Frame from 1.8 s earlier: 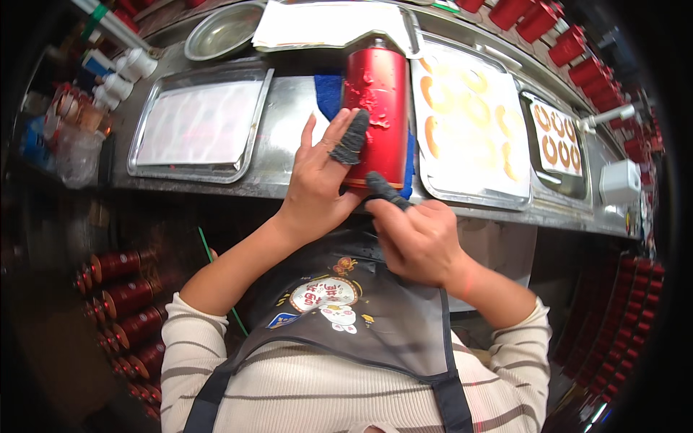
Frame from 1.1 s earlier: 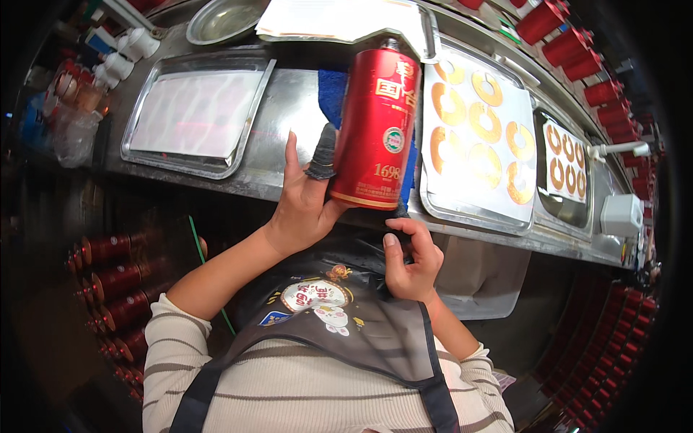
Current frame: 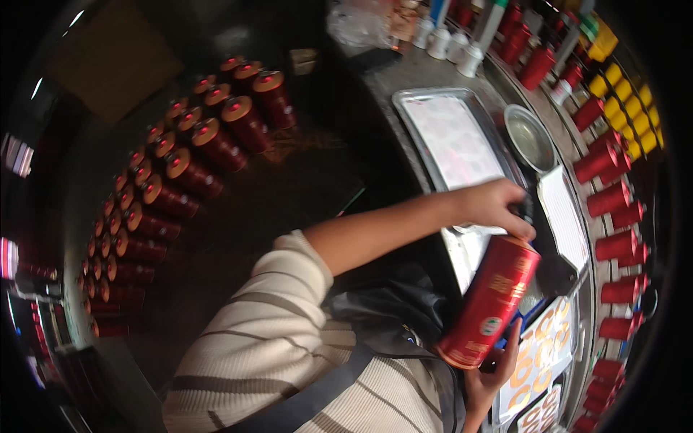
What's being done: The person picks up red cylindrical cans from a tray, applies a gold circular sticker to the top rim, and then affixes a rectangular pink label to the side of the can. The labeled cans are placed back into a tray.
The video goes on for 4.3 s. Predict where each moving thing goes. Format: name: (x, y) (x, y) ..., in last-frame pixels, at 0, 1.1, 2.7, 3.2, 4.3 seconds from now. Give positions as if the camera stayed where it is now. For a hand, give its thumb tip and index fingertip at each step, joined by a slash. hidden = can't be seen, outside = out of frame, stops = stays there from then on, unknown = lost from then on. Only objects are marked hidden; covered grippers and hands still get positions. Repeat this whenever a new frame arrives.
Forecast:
red bottle with printed label: (489, 301) (108, 322) hidden hidden hidden
translucent white cover sheet: (457, 146) (457, 146) (461, 156) (455, 153) (552, 122)
left hand: (525, 241)/(522, 229) (102, 305)/(101, 307) (454, 208)/(460, 194) (454, 203)/(461, 191) (589, 118)/(595, 110)
right hand: (467, 350)/(518, 321) (470, 245)/(468, 209) (526, 363)/(532, 352) (518, 355)/(526, 345) (496, 286)/(545, 271)

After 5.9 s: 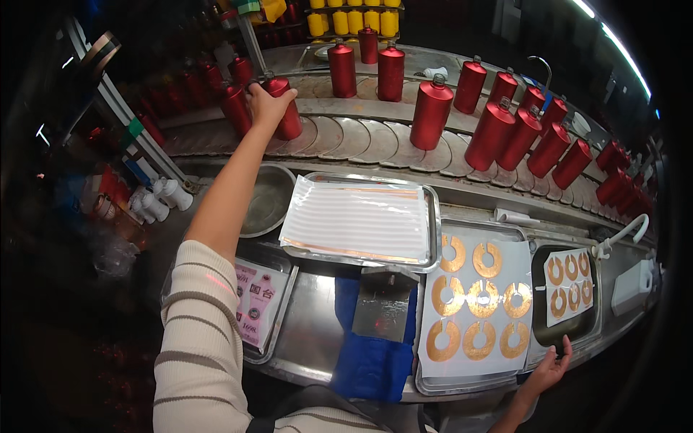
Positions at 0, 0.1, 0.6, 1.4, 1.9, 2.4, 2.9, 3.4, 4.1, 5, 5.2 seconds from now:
plain red bottle: (283, 109) (288, 112) (254, 146) (267, 291) (276, 283) (269, 299) (260, 309) (265, 293) (245, 284) (256, 293) (257, 291)
gold ring-shaped sticker: (486, 259) (486, 259) (486, 259) (486, 259) (486, 259) (486, 259) (492, 256) (516, 257) (310, 351) (277, 293) (273, 295)
dark blue scraper card: hidden hidden (492, 372) (415, 359) (325, 329) (467, 359) (509, 284) (517, 304) (318, 414) (312, 341) (311, 347)
left hand: (292, 99)/(256, 93) (299, 85)/(263, 75) (260, 134)/(236, 105) (280, 323)/(243, 254) (263, 318)/(237, 234) (266, 340)/(245, 267) (252, 340)/(228, 269) (258, 334)/(247, 253) (263, 356)/(253, 322) (235, 278)/(245, 253) (247, 300)/(252, 262)
right hand: (559, 349)/(570, 339) (540, 340)/(551, 327) (509, 339)/(517, 323) (265, 373)/(302, 295) (278, 327)/(277, 260) (442, 316)/(445, 304) (496, 262)/(519, 251) (509, 261)/(510, 261) (317, 355)/(336, 318) (298, 278)/(301, 265) (288, 292)/(300, 262)

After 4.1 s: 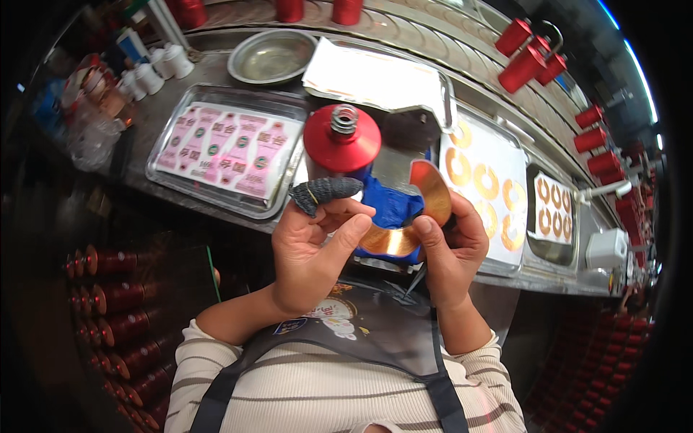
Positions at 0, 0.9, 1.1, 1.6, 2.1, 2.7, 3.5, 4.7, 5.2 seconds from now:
gold ring-shaped sticker: (417, 216) (361, 154) (355, 156) (353, 158) (355, 157) (358, 155) (356, 154) (358, 152) (368, 150)
dark blue scraper card: (417, 277) (398, 206) (397, 211) hidden hidden hidden hidden hidden hidden
left hand: (363, 223)/(350, 188) (314, 139)/(311, 110) (333, 163)/(322, 120) (331, 165)/(320, 119) (334, 167)/(320, 119) (339, 170)/(329, 124) (333, 161)/(325, 121) (344, 175)/(322, 124) (328, 166)/(329, 146)
right hand: (419, 220)/(431, 185) (388, 142)/(380, 128) (373, 154)/(378, 125) (370, 168)/(379, 125) (372, 169)/(381, 127) (371, 176)/(388, 123) (371, 168)/(382, 124) (380, 159)/(391, 122) (389, 158)/(399, 124)

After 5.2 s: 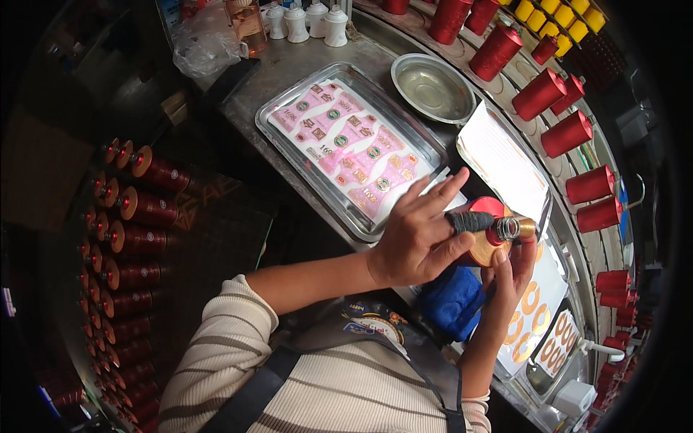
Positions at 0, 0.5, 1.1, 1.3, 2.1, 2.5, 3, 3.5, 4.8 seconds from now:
plain red bottle: (476, 229) (477, 225) (477, 225) (474, 232) (468, 238) stops
gold ring-shaped sticker: (493, 242) (486, 236) (486, 236) (482, 235) (471, 240) (472, 240) (471, 239) stops
left hand: (467, 242)/(468, 220) (460, 256)/(449, 234) (472, 276)/(478, 234) (482, 264)/(481, 202) (450, 279)/(488, 202) (473, 251)/(488, 203) (465, 252)/(486, 201) (454, 278)/(472, 203) (459, 249)/(476, 211)
right hand: (497, 253)/(513, 226) (490, 239)/(506, 216) (505, 232)/(509, 216) (503, 234)/(509, 214) (491, 248)/(499, 230) (476, 250)/(497, 230) (474, 251)/(495, 230) (474, 253)/(497, 225) (473, 256)/(486, 228)

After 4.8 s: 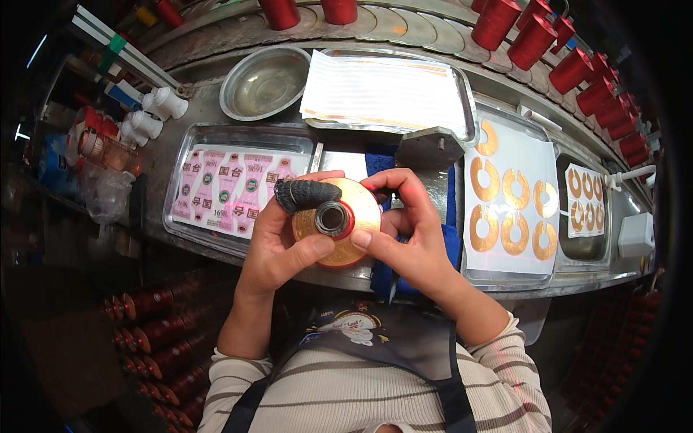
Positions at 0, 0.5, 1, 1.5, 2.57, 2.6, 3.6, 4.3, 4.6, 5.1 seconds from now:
plain red bottle: (337, 222) (337, 222) (339, 223) (335, 221) (356, 205) (357, 203) (366, 192) (369, 200) (362, 209) (357, 214)
gold ring-shaped sticker: (337, 223) (338, 220) (340, 220) (338, 218) (371, 188) (373, 185) (383, 177) (386, 186) (383, 192) (383, 198)
dark blue scraper card: hidden (419, 239) (409, 204) (403, 200) (390, 224) (388, 226) (400, 221) (402, 229) (412, 242) (415, 242)
left hand: (328, 243)/(332, 186) (328, 237)/(331, 176) (330, 239)/(338, 179) (330, 234)/(339, 178) (396, 230)/(340, 164) (397, 228)/(341, 164) (395, 230)/(340, 162) (414, 232)/(336, 170) (406, 243)/(350, 175) (396, 254)/(353, 164)
right hand: (355, 237)/(366, 187) (399, 178)/(392, 169) (393, 202)/(405, 180) (398, 181)/(411, 161) (397, 234)/(380, 224) (393, 239)/(375, 230) (387, 227)/(385, 214) (385, 234)/(389, 221) (397, 242)/(403, 233) (398, 243)/(401, 235)

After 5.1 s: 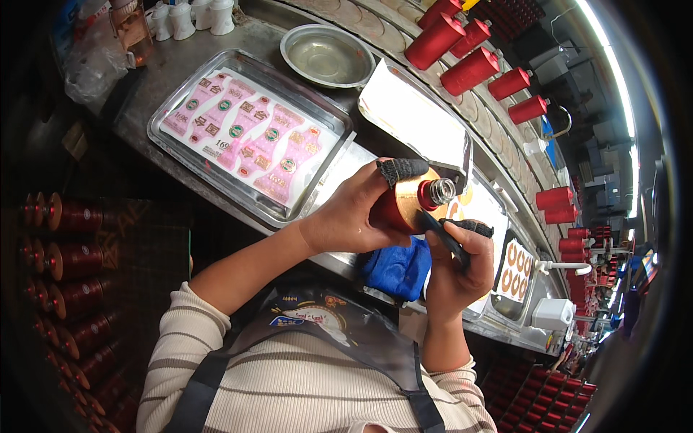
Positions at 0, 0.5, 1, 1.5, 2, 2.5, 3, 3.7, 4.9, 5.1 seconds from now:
plain red bottle: (401, 202) (403, 199) (392, 204) (382, 206) (377, 206) (385, 196) (385, 187) (408, 252) (418, 243) (418, 243)
gold ring-shaped sticker: (420, 199) (408, 193) (396, 202) (387, 206) (385, 203) (396, 192) (392, 174) (436, 199) (444, 191) (444, 191)
dark blue scraper card: (444, 238) (425, 232) (455, 206) (443, 180) (403, 145) (450, 201) (393, 257) (428, 280) (439, 301) (438, 302)
left hand: (406, 247)/(412, 164) (411, 231)/(395, 173) (398, 237)/(401, 175) (381, 249)/(389, 166) (372, 246)/(371, 159) (389, 236)/(404, 175) (396, 220)/(384, 159) (445, 235)/(412, 205) (303, 137)/(310, 121) (303, 134)/(308, 117)
right hand: (423, 237)/(442, 229) (414, 249)/(421, 237) (444, 195)/(453, 190) (430, 171)/(437, 160) (393, 141)/(398, 127) (430, 201)/(442, 187) (403, 248)/(406, 238) (417, 281)/(427, 247) (443, 261)/(445, 243) (443, 262)/(445, 246)

